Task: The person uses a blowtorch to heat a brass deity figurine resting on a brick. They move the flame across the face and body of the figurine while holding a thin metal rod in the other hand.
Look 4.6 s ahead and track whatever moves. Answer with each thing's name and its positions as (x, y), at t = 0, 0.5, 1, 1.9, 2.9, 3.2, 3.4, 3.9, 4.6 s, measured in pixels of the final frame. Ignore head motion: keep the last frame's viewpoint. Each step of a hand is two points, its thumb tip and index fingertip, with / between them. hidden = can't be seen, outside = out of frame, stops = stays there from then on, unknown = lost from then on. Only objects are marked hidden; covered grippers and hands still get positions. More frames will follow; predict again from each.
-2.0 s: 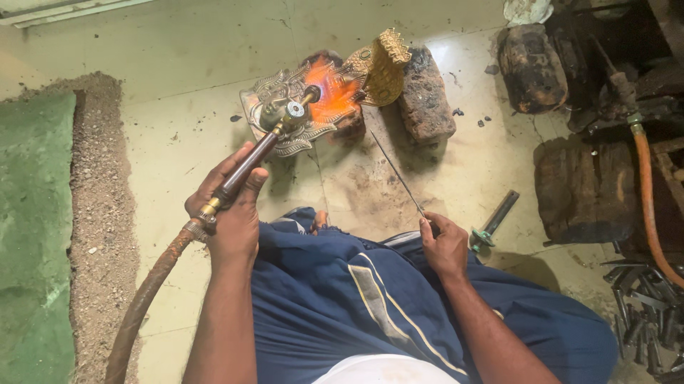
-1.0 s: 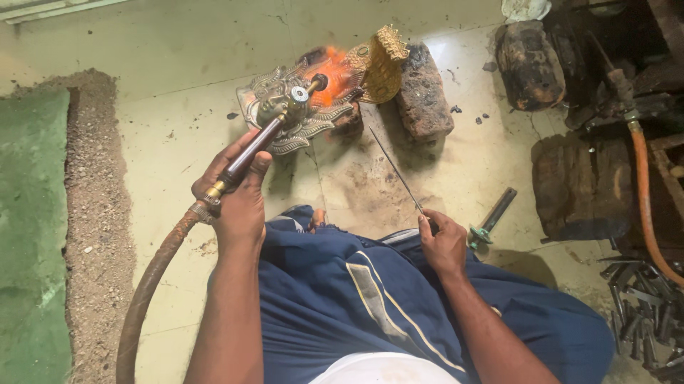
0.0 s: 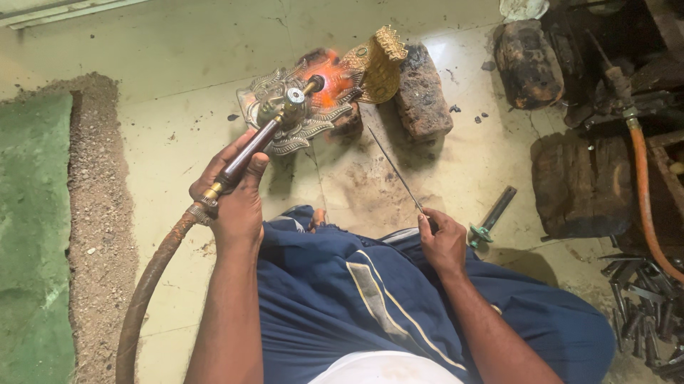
blowtorch with brown handle: (255, 145) (254, 145) (249, 147) (278, 142) (245, 169) (265, 167) (284, 166) (277, 168) (336, 180)
thin metal rod: (395, 170) (395, 169) (395, 169) (395, 169) (394, 169) (406, 133) (397, 112) (408, 123) (438, 170)
brass deity figurine: (321, 94) (321, 94) (321, 94) (321, 94) (321, 94) (321, 94) (323, 91) (330, 91) (374, 94)
left hand: (268, 154)/(250, 135) (267, 154)/(249, 134) (263, 156)/(243, 137) (289, 156)/(271, 133) (257, 184)/(237, 164) (279, 183)/(258, 159) (294, 182)/(276, 157) (288, 186)/(268, 160) (341, 198)/(327, 168)
right hand: (422, 216)/(426, 208) (422, 215)/(425, 208) (422, 216)/(425, 208) (422, 216)/(426, 209) (422, 215)/(425, 208) (430, 185)/(430, 179) (415, 155)/(414, 154) (409, 149)/(408, 151) (446, 227)/(442, 224)

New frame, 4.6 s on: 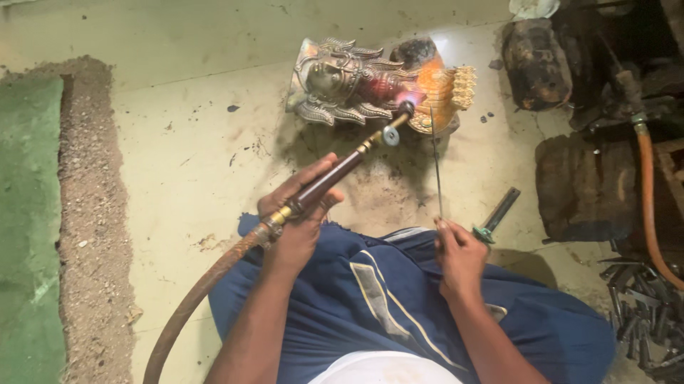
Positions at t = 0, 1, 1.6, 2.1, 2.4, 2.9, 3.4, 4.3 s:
blowtorch with brown handle: (337, 174) (306, 195) (293, 172) (311, 171) (265, 154) (281, 138) (256, 135) (255, 148)
thin metal rod: (437, 166) (447, 179) (464, 184) (455, 182) (453, 182) (453, 182) (485, 165) (385, 123)
brass deity figurine: (379, 86) (361, 94) stops
left hand: (341, 193)/(328, 161) (309, 214)/(298, 183) (298, 189)/(282, 162) (313, 189)/(303, 161) (270, 172)/(252, 148) (290, 154)/(272, 128) (264, 151)/(246, 128) (263, 163)/(245, 139)
right hand: (443, 224)/(440, 220) (460, 226)/(458, 218) (473, 229)/(471, 225) (467, 226)/(466, 222) (465, 224)/(464, 221) (465, 226)/(464, 221) (486, 217)/(489, 208) (420, 168)/(414, 151)

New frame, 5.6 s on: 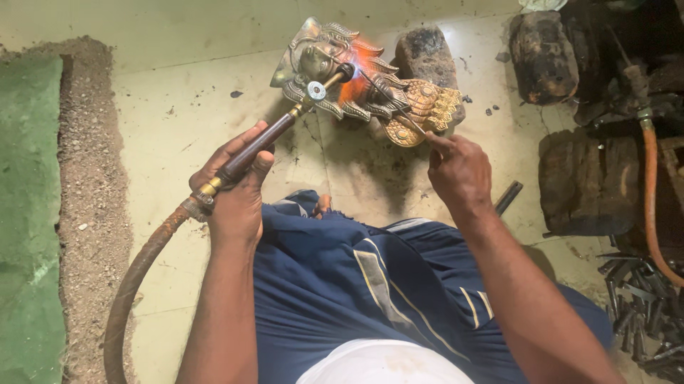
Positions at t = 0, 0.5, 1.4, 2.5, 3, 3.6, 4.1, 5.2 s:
thin metal rod: (392, 102) (398, 97) (400, 94) (398, 93) (401, 94) (399, 95) (396, 98) (408, 106)
right hand: (432, 151)/(427, 132) (438, 136)/(432, 124) (446, 132)/(437, 116) (445, 132)/(434, 117) (448, 132)/(435, 115) (444, 130)/(435, 117) (442, 139)/(431, 125) (454, 158)/(449, 142)

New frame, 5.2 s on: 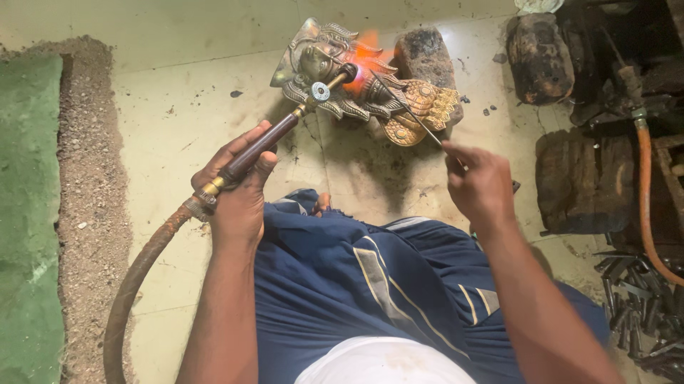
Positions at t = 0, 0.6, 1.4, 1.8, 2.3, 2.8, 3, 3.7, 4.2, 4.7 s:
blowtorch with brown handle: (273, 137) (319, 165) (292, 186) (300, 189) (282, 174) (274, 130) (284, 118) (286, 125) (279, 132) (275, 127)
thin metal rod: (406, 108) (495, 168) (472, 184) (484, 186) (479, 184) (461, 179) (456, 177) stops
left hand: (276, 155)/(259, 128) (325, 181)/(313, 149) (294, 206)/(281, 178) (301, 209)/(290, 182) (285, 190)/(272, 166) (285, 147)/(265, 121) (299, 131)/(279, 108) (300, 139)/(279, 114) (289, 147)/(269, 121) (285, 143)/(265, 118)
right hand: (452, 160)/(447, 143) (515, 231)/(519, 215) (496, 234)/(501, 221) (509, 234)/(514, 223) (503, 233)/(509, 222) (484, 230)/(491, 219) (478, 231)/(485, 221) stops

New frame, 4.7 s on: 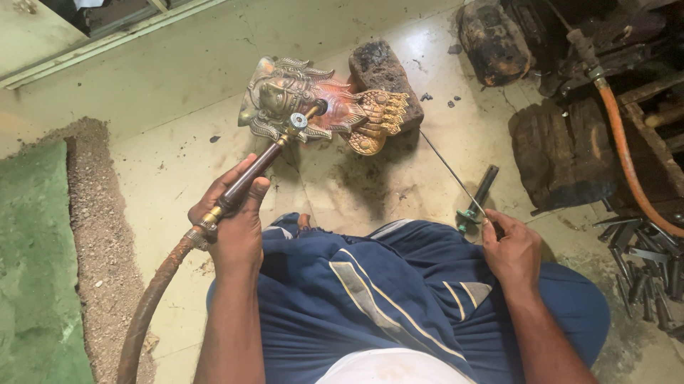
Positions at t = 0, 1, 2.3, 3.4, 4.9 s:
blowtorch with brown handle: (260, 165) (275, 155) (267, 154) (287, 162) (284, 167)
left hand: (271, 178)/(249, 159) (286, 165)/(268, 148) (279, 162)/(262, 146) (300, 173)/(281, 151) (296, 177)/(276, 157)

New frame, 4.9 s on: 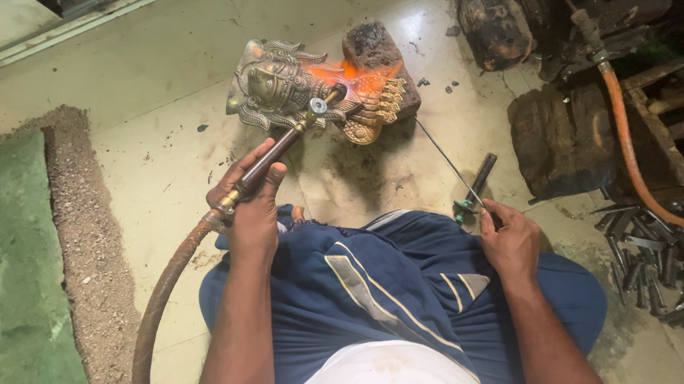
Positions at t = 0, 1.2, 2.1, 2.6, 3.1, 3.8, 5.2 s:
blowtorch with brown handle: (275, 155) (267, 183) (269, 182) (269, 184) (262, 191) (246, 205) (293, 206)
thin metal rod: (450, 162) (451, 161) (450, 162) (451, 164) (451, 164) (460, 161) (478, 165)
left hand: (287, 165)/(267, 144) (269, 202)/(253, 179) (272, 201)/(255, 178) (271, 203)/(255, 181) (265, 209)/(249, 187) (247, 223)/(232, 204) (289, 223)/(283, 201)
right hand: (484, 212)/(488, 199) (484, 209)/(488, 196) (483, 211)/(487, 199) (484, 211)/(487, 200) (485, 211)/(488, 200) (498, 208)/(501, 196) (516, 204)/(519, 191)

